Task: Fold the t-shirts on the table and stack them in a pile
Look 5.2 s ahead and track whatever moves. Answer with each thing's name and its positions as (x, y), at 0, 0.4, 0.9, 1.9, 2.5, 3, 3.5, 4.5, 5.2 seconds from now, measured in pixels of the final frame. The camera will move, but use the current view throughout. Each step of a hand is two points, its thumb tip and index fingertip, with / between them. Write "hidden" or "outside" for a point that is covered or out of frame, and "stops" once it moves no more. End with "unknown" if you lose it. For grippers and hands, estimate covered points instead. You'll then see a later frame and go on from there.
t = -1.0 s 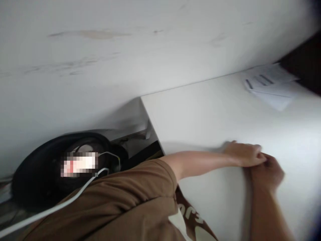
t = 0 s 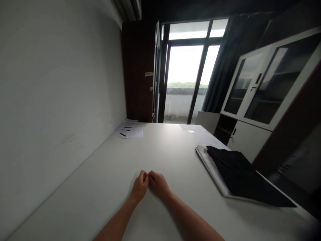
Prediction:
right hand: (150, 178)/(147, 179) (149, 177)/(148, 179) (150, 178)/(148, 179) (152, 176)/(150, 176) (149, 177)/(148, 177) (149, 177)/(147, 178) (149, 178)/(148, 180) (150, 177)/(149, 179) (159, 186)/(156, 183)

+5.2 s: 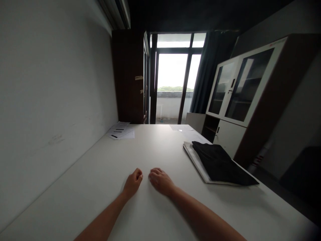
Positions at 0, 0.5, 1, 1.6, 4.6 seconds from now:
left hand: (141, 174)/(141, 177) (142, 178)/(141, 181) (142, 179)/(142, 182) (144, 182)/(145, 185) (145, 184)/(147, 186)
right hand: (150, 181)/(147, 178) (151, 183)/(147, 178) (151, 183)/(147, 178) (148, 181)/(146, 182) (182, 170)/(180, 166)

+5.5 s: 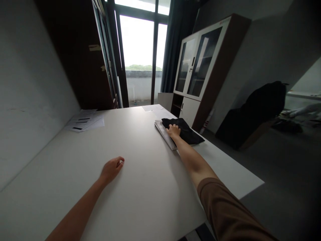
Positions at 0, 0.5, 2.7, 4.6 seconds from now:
black t-shirt: (185, 131) (166, 123) hidden (32, 183)
black t-shirt with yellow and white print: hidden (185, 140) (178, 130) (61, 163)
white t-shirt: hidden hidden (193, 140) (157, 126)
left hand: (123, 163)/(124, 163) (109, 154)/(111, 154) unknown
right hand: (169, 128)/(170, 128) (149, 130)/(148, 129) (159, 120)/(159, 120) (138, 125)/(135, 126)

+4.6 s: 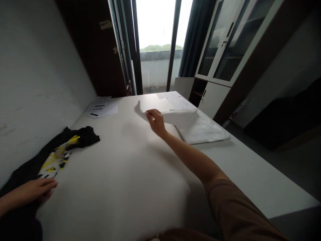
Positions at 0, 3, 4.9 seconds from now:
white t-shirt: (171, 116) (64, 169) hidden
white t-shirt: (205, 131) hidden (31, 176)
plain black t-shirt: hidden (138, 151) (90, 159)
right hand: (149, 115)/(146, 115) (141, 163)/(135, 162) (109, 141)/(112, 135)

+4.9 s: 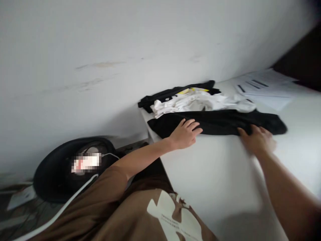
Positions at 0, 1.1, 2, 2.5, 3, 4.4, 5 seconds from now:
plain black t-shirt: (217, 123) (195, 110) (200, 108) (198, 105) (184, 109) stops
left hand: (194, 135)/(201, 129) (220, 105)/(222, 100) (228, 114)/(227, 112) (226, 102)/(229, 100) (222, 117)/(225, 117) (252, 167)/(268, 162) (250, 166)/(268, 162)
right hand: (240, 127)/(249, 125) (289, 175)/(280, 166) (297, 175)/(288, 168) (297, 178)/(288, 169) (297, 177)/(291, 171) (269, 188)/(283, 178) (269, 188)/(282, 177)

